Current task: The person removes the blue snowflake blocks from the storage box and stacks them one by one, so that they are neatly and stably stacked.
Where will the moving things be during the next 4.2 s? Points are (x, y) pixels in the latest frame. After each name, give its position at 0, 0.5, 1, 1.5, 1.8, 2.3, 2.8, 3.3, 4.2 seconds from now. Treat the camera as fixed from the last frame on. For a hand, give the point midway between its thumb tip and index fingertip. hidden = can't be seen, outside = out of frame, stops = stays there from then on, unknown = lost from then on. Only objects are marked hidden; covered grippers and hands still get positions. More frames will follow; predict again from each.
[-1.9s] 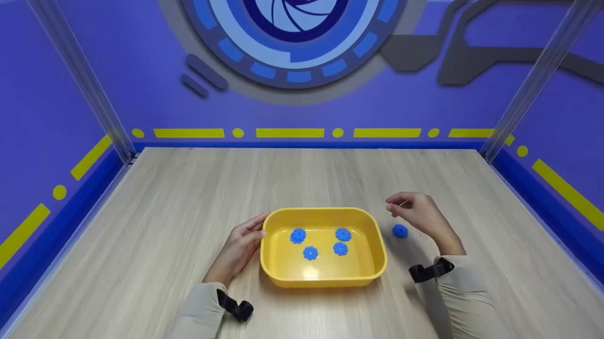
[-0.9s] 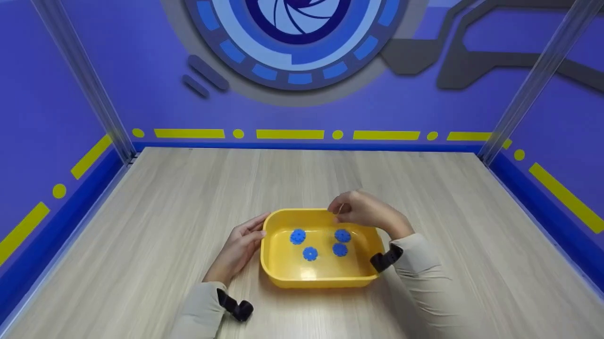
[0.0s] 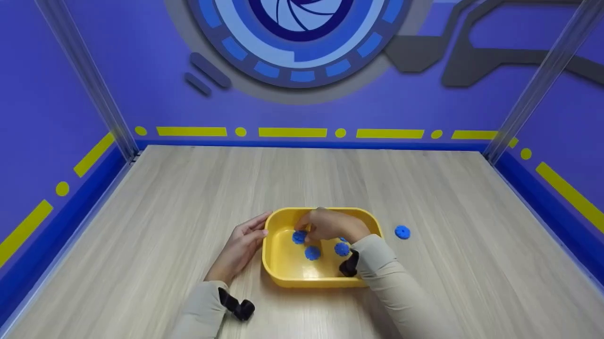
blue snowflake block: (300, 235) (303, 242) (306, 245) (311, 245) (314, 241) (330, 232) (352, 224) (374, 221) (399, 224)
right hand: (304, 242) (306, 245) (310, 246) (313, 244) (317, 240) (334, 231) (356, 223) (379, 221) (405, 224)

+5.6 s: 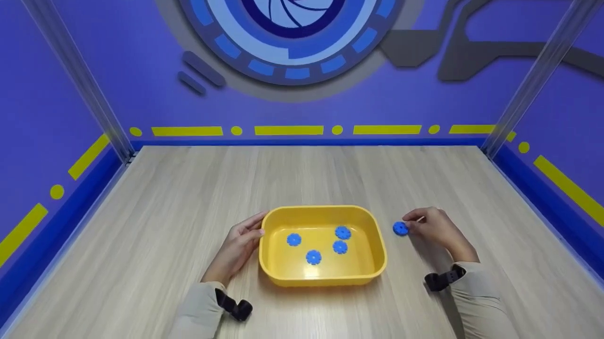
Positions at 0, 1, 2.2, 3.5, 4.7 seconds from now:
blue snowflake block: (313, 257) (313, 257) (313, 257) (313, 256) (327, 243)
right hand: (406, 226) (393, 214) (329, 232) (318, 259) (332, 239)

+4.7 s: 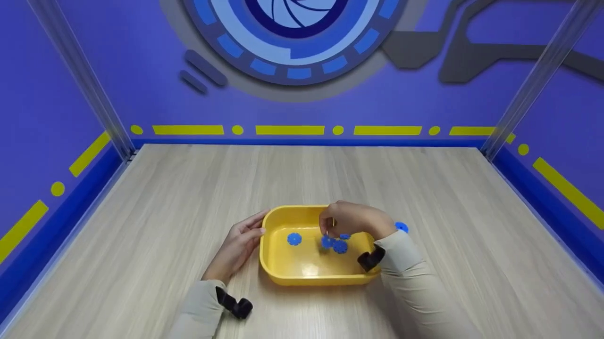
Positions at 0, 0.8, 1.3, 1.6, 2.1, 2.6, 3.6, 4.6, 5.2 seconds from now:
blue snowflake block: (327, 242) (351, 224) (370, 218) (381, 217) (396, 222) (401, 225) (401, 227) hidden (400, 229)
right hand: (332, 239) (356, 223) (375, 218) (387, 217) (402, 221) (406, 224) (407, 223) (342, 215) (307, 235)

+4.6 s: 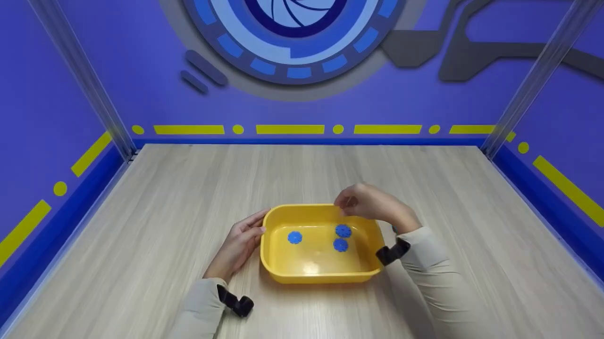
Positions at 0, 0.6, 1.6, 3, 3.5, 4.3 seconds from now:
blue snowflake block: (294, 237) (294, 237) (297, 242) (335, 222) (357, 215) (386, 217)
right hand: (342, 214) (307, 233) (301, 248) (335, 222) (360, 214) (390, 215)

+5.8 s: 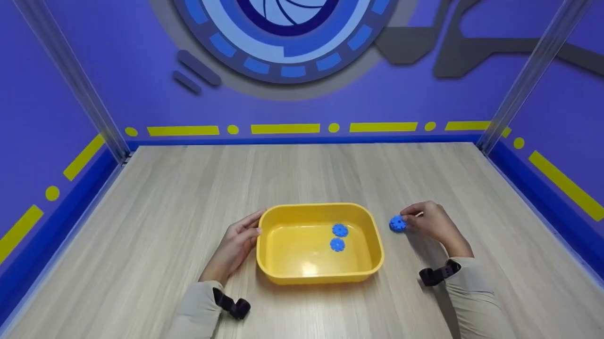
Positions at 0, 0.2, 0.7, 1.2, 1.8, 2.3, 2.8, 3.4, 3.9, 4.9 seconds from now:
blue snowflake block: (340, 230) (340, 230) (340, 230) (340, 230) (340, 230) (340, 230) (340, 230) (334, 232) (325, 233) (323, 243)
right hand: (404, 221) (405, 222) (406, 220) (400, 213) (377, 208) (353, 214) (342, 227) (339, 233) (330, 237) (327, 243)

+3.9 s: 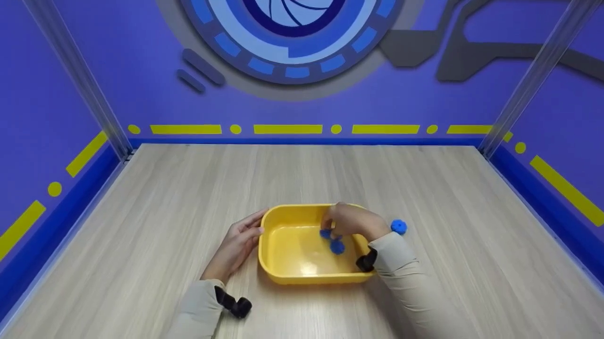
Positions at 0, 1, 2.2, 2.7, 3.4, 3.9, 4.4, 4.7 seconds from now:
blue snowflake block: (327, 234) (325, 243) (346, 220) (370, 210) (395, 213) (398, 222) stops
right hand: (332, 237) (329, 244) (349, 219) (376, 211) (402, 213) (405, 220) stops

